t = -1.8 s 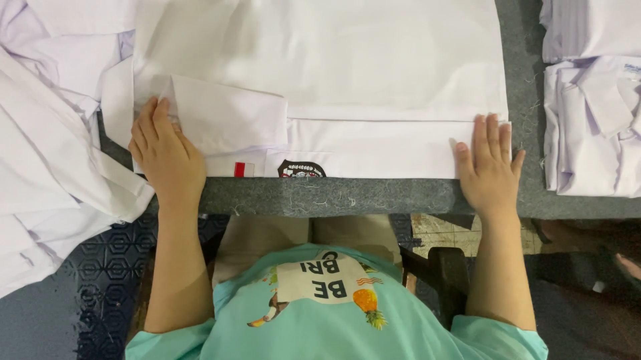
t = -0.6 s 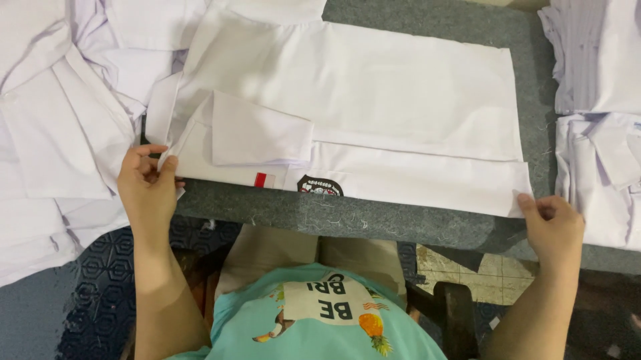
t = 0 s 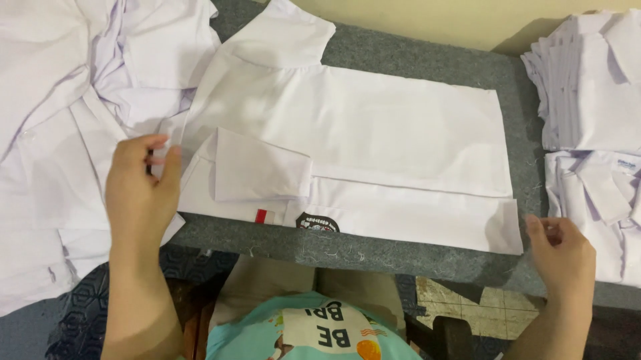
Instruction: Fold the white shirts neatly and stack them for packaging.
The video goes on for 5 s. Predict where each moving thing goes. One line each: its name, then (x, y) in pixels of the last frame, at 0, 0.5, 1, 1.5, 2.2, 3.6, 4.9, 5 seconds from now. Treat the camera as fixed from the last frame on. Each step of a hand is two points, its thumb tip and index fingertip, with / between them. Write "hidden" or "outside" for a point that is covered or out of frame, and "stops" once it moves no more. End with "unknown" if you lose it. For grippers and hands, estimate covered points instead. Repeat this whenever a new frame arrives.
white short-sleeved shirt with black crest and red flag patch: (339, 148) (339, 148) (350, 149) (349, 150) (353, 168) (362, 170) stops
left hand: (177, 149)/(168, 139) (258, 49)/(232, 37) (256, 24)/(247, 21) (220, 42)/(227, 36) (243, 120)/(243, 120) (224, 117)/(237, 95) (224, 105)/(220, 91) (222, 104)/(214, 90)
right hand: (532, 219)/(535, 230) (499, 98)/(510, 98) (495, 87)/(502, 87) (537, 115)/(540, 109) (523, 158)/(514, 155) (516, 158)/(525, 144) (506, 141)/(512, 133) (501, 147)/(506, 136)

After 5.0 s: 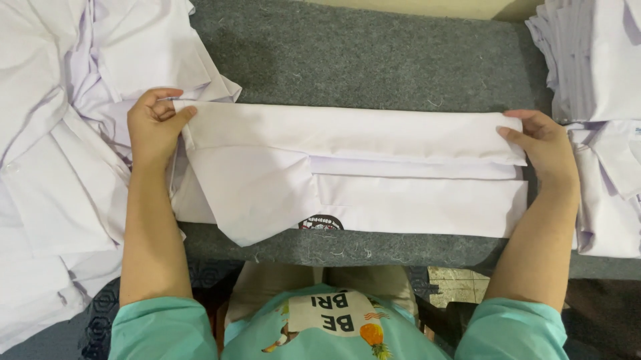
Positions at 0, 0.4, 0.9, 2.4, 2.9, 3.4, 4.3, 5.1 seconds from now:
white short-sleeved shirt with black crest and red flag patch: (348, 169) (353, 168) (354, 165) (356, 164) (361, 167) stops
left hand: (194, 110)/(183, 96) (193, 109)/(185, 93) (201, 117)/(189, 90) (181, 93)/(183, 92) (337, 140)/(334, 115) (342, 155)/(334, 119) (341, 155)/(335, 117) (346, 156)/(340, 118)
right hand: (502, 129)/(507, 116) (506, 131)/(509, 113) (508, 134)/(512, 115) (515, 117)/(526, 123) (363, 130)/(355, 124) (355, 129)/(354, 127) (455, 64)/(463, 44) (511, 141)/(536, 131)

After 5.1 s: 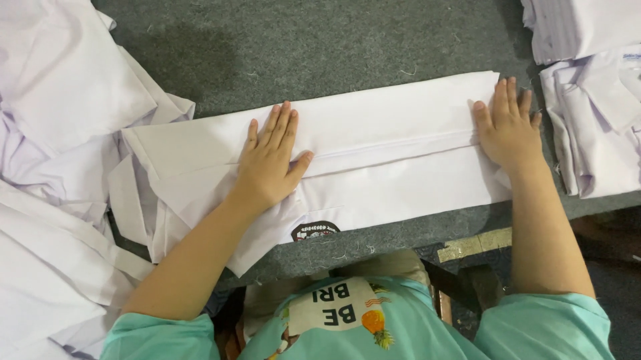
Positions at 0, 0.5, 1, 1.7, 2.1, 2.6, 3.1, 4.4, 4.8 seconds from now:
white short-sleeved shirt with black crest and red flag patch: (325, 163) (325, 163) (330, 165) (334, 152) (339, 145) (349, 138) (343, 136) (346, 132) (346, 140)
left hand: (309, 152)/(293, 111) (307, 161)/(312, 136) (197, 124)/(194, 129) (140, 109)/(137, 115) (135, 98)/(138, 95) (154, 107)/(153, 89) (169, 106)/(153, 93) (173, 111)/(163, 93) (254, 122)/(253, 96)
right hand: (479, 99)/(503, 81) (488, 69)/(503, 74) (506, 64)/(503, 58) (512, 66)/(497, 59) (509, 54)/(508, 49) (507, 46)/(508, 45) (344, 86)/(355, 55) (480, 78)/(505, 58) (410, 112)/(415, 77)

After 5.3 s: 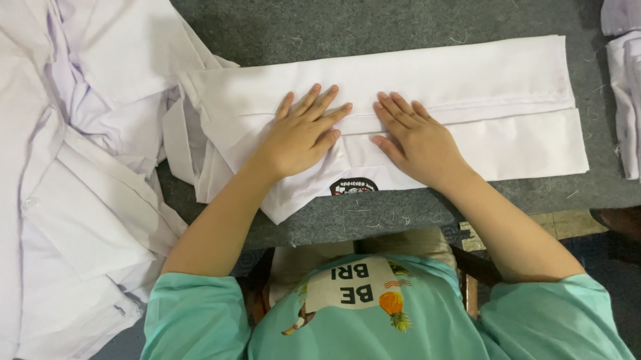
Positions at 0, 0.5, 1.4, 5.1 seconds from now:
left hand: (335, 133)/(351, 109) (373, 161)/(375, 125) (373, 154)/(375, 118) unknown
right hand: (375, 140)/(374, 106) (378, 134)/(395, 91) (539, 74)/(581, 50) (346, 159)/(311, 149)

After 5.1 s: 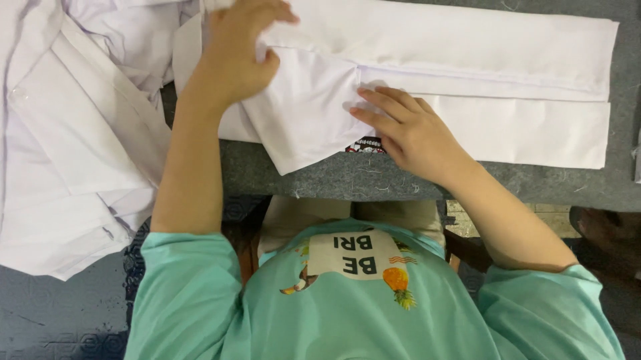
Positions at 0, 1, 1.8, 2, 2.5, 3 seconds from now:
white short-sleeved shirt with black crest and red flag patch: (401, 80) (398, 92) stops
right hand: (385, 129)/(351, 112) (340, 94)/(341, 83) (339, 75)/(357, 91) (341, 70)/(356, 88) (343, 74)/(356, 86) (347, 67)/(357, 81)

